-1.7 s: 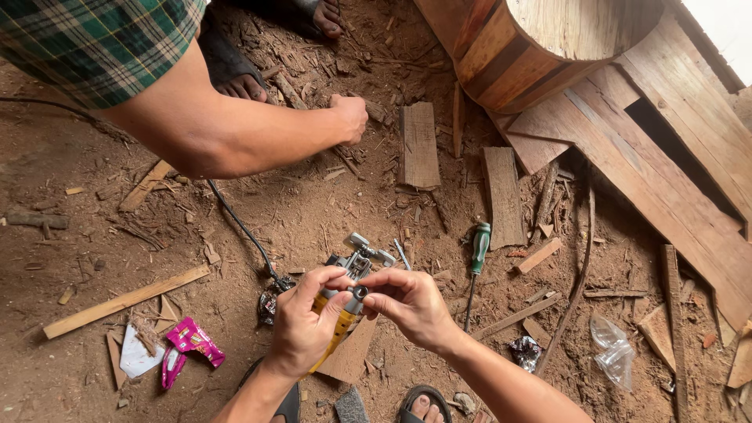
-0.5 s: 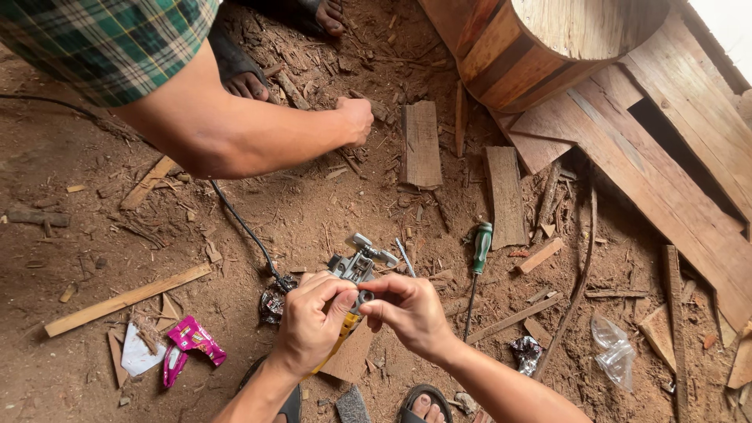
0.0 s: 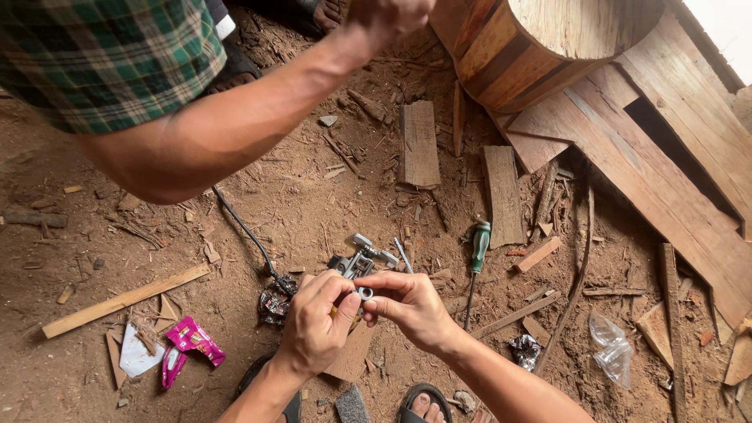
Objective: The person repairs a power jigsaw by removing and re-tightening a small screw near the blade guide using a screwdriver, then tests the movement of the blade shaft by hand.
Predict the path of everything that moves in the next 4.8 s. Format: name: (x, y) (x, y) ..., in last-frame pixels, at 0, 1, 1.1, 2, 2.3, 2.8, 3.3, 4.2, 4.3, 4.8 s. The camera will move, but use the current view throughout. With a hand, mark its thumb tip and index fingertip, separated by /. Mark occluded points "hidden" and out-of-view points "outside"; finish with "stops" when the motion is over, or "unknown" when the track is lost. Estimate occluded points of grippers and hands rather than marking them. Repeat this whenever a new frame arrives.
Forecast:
yellow and grey power jigsaw: (347, 294) (347, 294) (347, 294) (347, 294) (333, 303) (333, 297) (340, 301) (336, 307) (337, 306) (341, 291)
small metal blade clamp with screw: (364, 293) (362, 289) (361, 288) (366, 292) (387, 252) hidden hidden (363, 288) stops
left hand: (359, 294)/(354, 300) (362, 296)/(352, 285) (362, 296)/(350, 286) (359, 297)/(361, 286) (365, 304)/(342, 253) (364, 300)/(346, 255) (374, 301)/(349, 259) (372, 304)/(356, 276) stops
right hand: (368, 304)/(355, 285) (369, 301)/(358, 280) (369, 300)/(358, 281) (372, 300)/(367, 294) (388, 258)/(381, 249) (373, 261)/(367, 249) (370, 282)/(364, 269) (370, 296)/(364, 280) stops

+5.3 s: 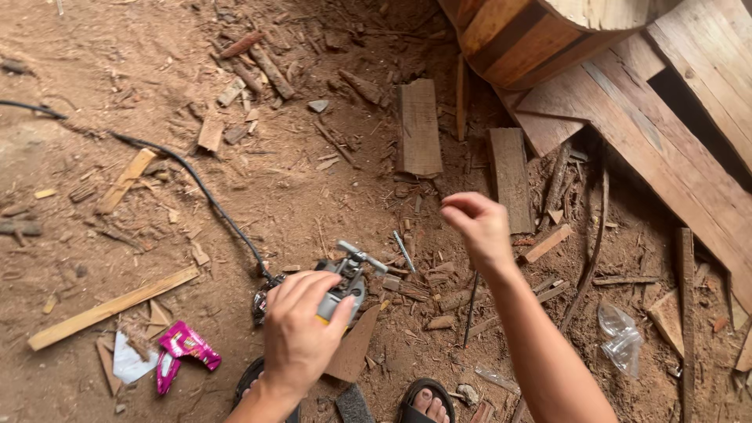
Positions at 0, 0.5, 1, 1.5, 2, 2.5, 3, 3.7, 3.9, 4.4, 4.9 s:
yellow and grey power jigsaw: (330, 309) (333, 308) (336, 307) (337, 298) (338, 294) (338, 299) (339, 298) (349, 285) (352, 283) (356, 282) (355, 289)
thin metal jigsaw blade: (403, 251) (416, 234) (428, 216) (398, 208) (379, 231) (375, 240) stops
left hand: (351, 300)/(335, 278) (350, 306)/(337, 282) (356, 304)/(342, 280) (355, 299)/(339, 276) (355, 298)/(341, 272) (355, 303)/(341, 276) (357, 297)/(343, 276) (357, 284)/(342, 260) (356, 283)/(342, 259) (363, 283)/(345, 257) (365, 284)/(346, 271)
right hand: (446, 212)/(442, 206) (410, 270)/(414, 264) (414, 234)/(413, 231) (398, 223)/(389, 189) (385, 229)/(382, 227) (387, 233)/(384, 234) (382, 241)/(380, 241) (381, 237)/(378, 236) (380, 235)/(377, 235) (381, 240)/(378, 238) (385, 240)/(380, 237)

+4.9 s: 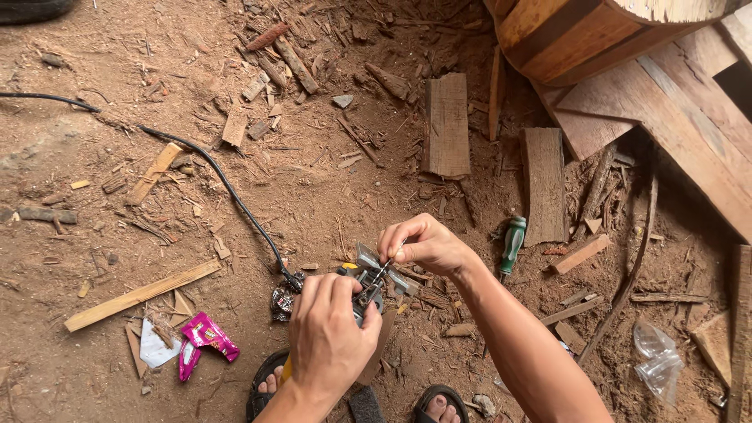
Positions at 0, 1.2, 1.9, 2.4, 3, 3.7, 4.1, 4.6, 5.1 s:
yellow and grey power jigsaw: (362, 310) (366, 304) (367, 304) (369, 305) (370, 306) (341, 325) (372, 329) (369, 333) (366, 326)
thin metal jigsaw blade: (388, 263) (387, 262) (388, 262) (389, 265) (388, 265) (388, 252) (372, 239) (372, 245) (361, 243)
left hand: (373, 306)/(354, 291) (371, 301)/(353, 291) (374, 303)/(353, 292) (384, 307)/(355, 288) (387, 309)/(354, 280) (361, 341)/(349, 258) (368, 334)/(352, 279) (326, 232)/(345, 233) (354, 236)/(373, 231)
right hand: (398, 259)/(393, 255) (394, 258)/(391, 253) (396, 260)/(392, 253) (398, 260)/(393, 257) (395, 260)/(391, 256) (388, 329)/(398, 275) (366, 360)/(389, 268) (355, 355)/(383, 275) (349, 348)/(383, 270)

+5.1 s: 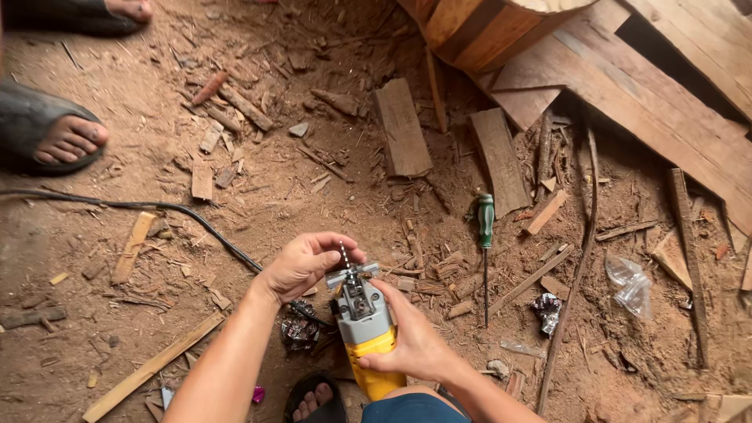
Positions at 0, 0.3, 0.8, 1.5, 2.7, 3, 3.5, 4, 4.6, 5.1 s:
green-handled screwdriver: (485, 251) (485, 251) (485, 251) (485, 251) (494, 253) (497, 252) (574, 256) (535, 316) (501, 322) (494, 314)
left hand: (338, 256)/(354, 246) (338, 258)/(351, 252) (347, 258)/(352, 260) (350, 261)/(351, 264) (353, 265)/(356, 265) (354, 264)/(356, 264) (352, 261)/(353, 260) (353, 259)/(355, 260) stops
right hand: (361, 364)/(373, 280) (361, 358)/(370, 277) (366, 352)/(372, 274) (369, 306)/(365, 291) (478, 237)/(494, 225) (491, 244)/(505, 235) (619, 261)/(604, 213) (531, 328)/(574, 276) (485, 319)/(516, 283) (471, 307)/(524, 272)

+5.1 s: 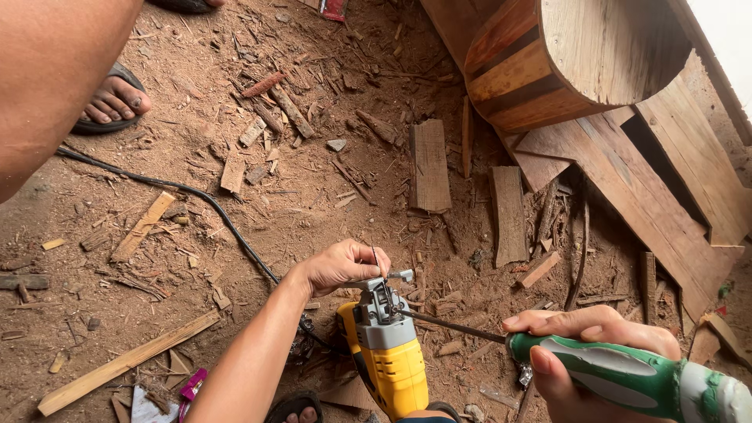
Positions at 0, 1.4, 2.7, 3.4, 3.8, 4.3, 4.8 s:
green-handled screwdriver: (541, 351) (511, 364) (504, 365) (511, 364) (507, 359) (508, 344) (514, 349)
left hand: (382, 275)/(383, 275) (384, 274)/(385, 274) (371, 262)/(390, 252) (382, 318)/(377, 311) (387, 316)/(384, 311) (388, 314)/(382, 315) (387, 316)/(382, 316)
right hand: (538, 343)/(595, 319) (626, 401)/(592, 363) (493, 405)/(489, 350) (613, 403)/(586, 365) (656, 422)/(622, 421) (577, 378)/(595, 340) (595, 394)/(609, 338)

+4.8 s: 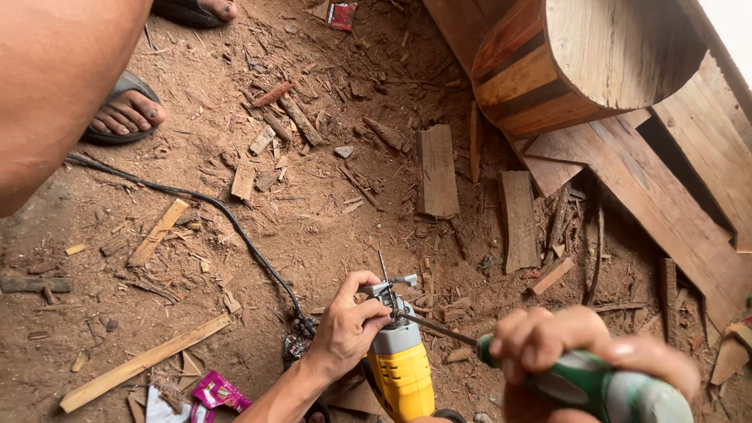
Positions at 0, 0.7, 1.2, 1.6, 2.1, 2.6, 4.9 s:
green-handled screwdriver: (511, 356) (484, 365) (498, 367) (495, 362) (504, 344) (507, 361) (497, 351)
right hand: (589, 405)/(606, 348) (553, 404)/outside (594, 393)/(602, 413) (625, 402)/(563, 422) (607, 381)/(609, 389) (576, 393)/(583, 406) (609, 391)/(596, 410)

